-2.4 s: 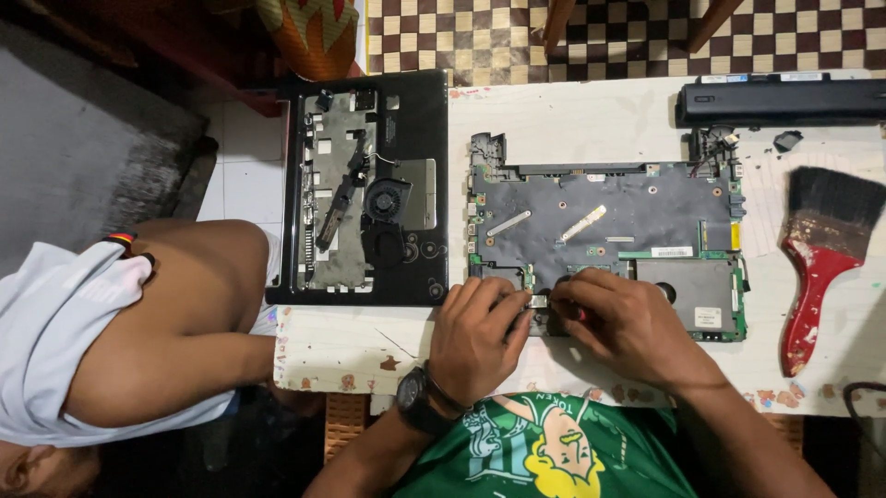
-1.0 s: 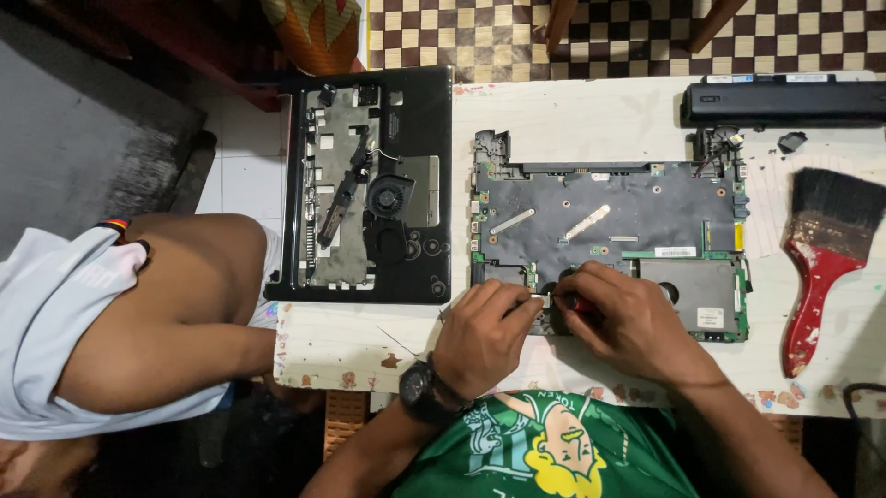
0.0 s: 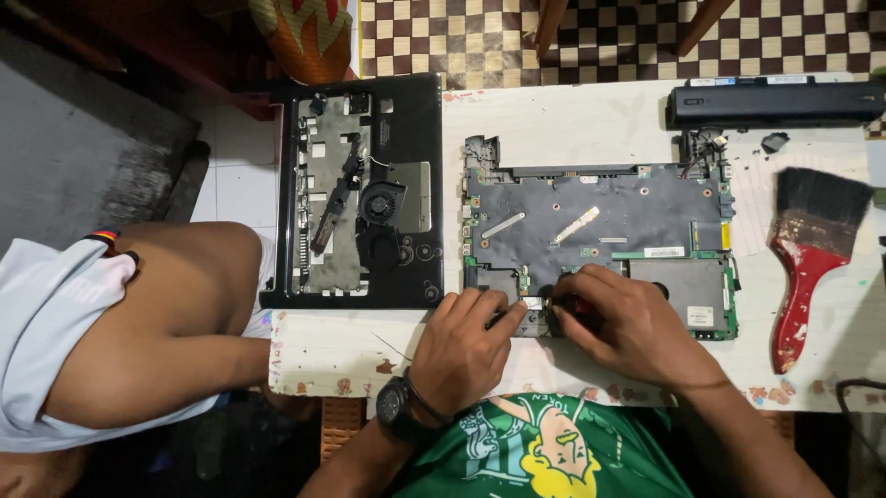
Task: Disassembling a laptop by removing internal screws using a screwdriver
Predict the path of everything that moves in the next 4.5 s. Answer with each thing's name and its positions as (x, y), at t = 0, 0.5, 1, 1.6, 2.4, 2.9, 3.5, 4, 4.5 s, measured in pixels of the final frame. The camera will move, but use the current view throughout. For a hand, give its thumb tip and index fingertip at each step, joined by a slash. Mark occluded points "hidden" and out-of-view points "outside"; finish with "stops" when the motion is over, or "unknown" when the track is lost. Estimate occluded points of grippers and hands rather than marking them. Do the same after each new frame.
red-handled screwdriver: (580, 310) (580, 314) (581, 312) (602, 293) (765, 164) (749, 202) (658, 372) (661, 378) (641, 344)
left hand: (502, 331)/(523, 306) (507, 329)/(528, 304) (513, 333)/(529, 302) (512, 336)/(532, 305) (508, 334)/(525, 304) (544, 333)/(546, 310) (581, 363)/(582, 368) (588, 399)/(581, 389) (560, 349)/(567, 346)
right hand: (559, 317)/(556, 295) (564, 316)/(551, 293) (559, 318)/(555, 295) (581, 300)/(575, 259) (749, 169)/(753, 187) (731, 204)/(727, 213) (634, 381)/(620, 373) (633, 409)/(628, 383) (596, 356)/(609, 355)

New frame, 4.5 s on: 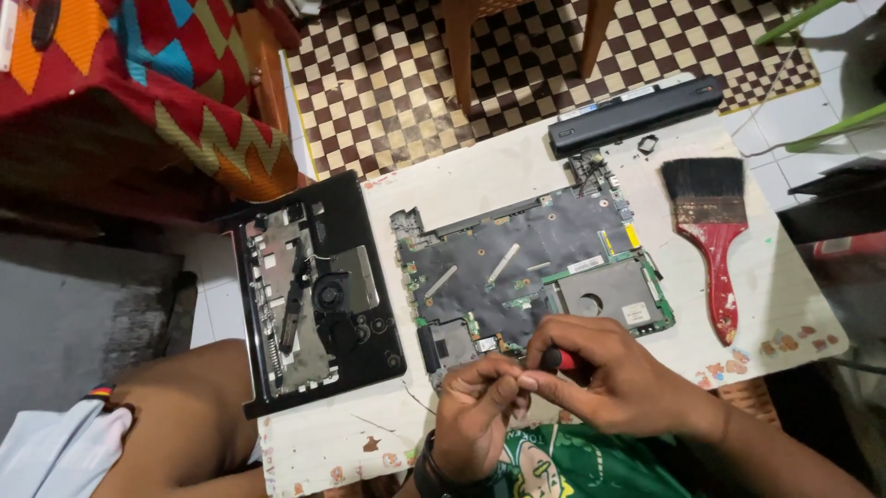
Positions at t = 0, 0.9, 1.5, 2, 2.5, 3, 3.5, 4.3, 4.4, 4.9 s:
red-handled screwdriver: (556, 360) (583, 403) (572, 401) (556, 391) (595, 345) (523, 337) (498, 335) (490, 335) (489, 334) (469, 337)
tiny screw: hidden (487, 359) (478, 359) (464, 353) (489, 337) hidden hidden hidden hidden hidden
left hand: (513, 380)/(520, 375) (474, 351)/(491, 355) (472, 355)/(488, 362) (455, 351)/(477, 355) (476, 363)/(470, 355) (489, 383)/(482, 341) (491, 382)/(483, 391) (496, 382)/(481, 341) (495, 384)/(481, 342) (470, 345)/(461, 331)
right hand: (520, 382)/(535, 377) (620, 451)/(618, 408) (606, 450)/(606, 408) (579, 437)/(571, 391) (628, 365)/(627, 312) (522, 349)/(520, 317) (491, 350)/(491, 322) (480, 352)/(484, 322) (476, 356)/(478, 324) (445, 349)/(481, 334)

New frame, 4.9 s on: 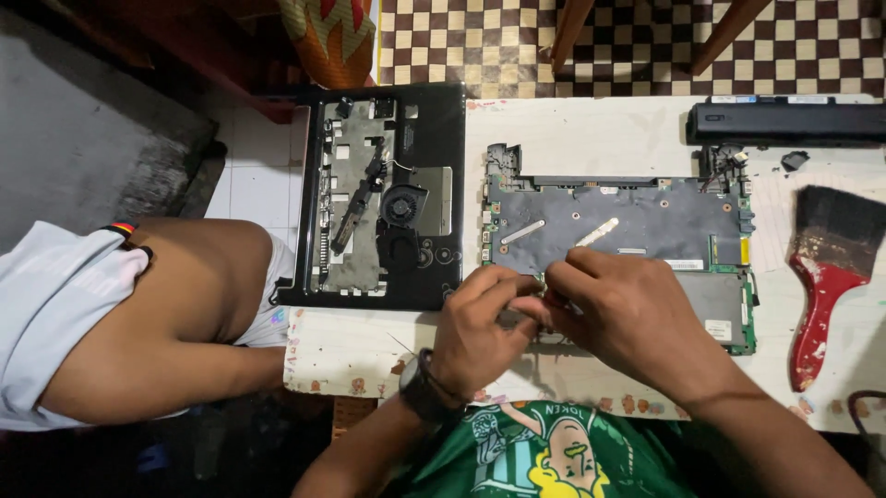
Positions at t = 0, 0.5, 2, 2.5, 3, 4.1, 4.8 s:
left hand: (544, 308)/(541, 290) (557, 324)/(553, 286) (547, 325)/(559, 248) (544, 325)/(562, 251) (552, 323)/(553, 245) (548, 293)/(550, 257) (550, 290)/(549, 259)
right hand: (526, 303)/(570, 300) (537, 307)/(556, 297) (558, 333)/(551, 304) (557, 325)/(565, 318) (543, 328)/(542, 299) (563, 322)/(560, 304) (576, 314)/(573, 311)

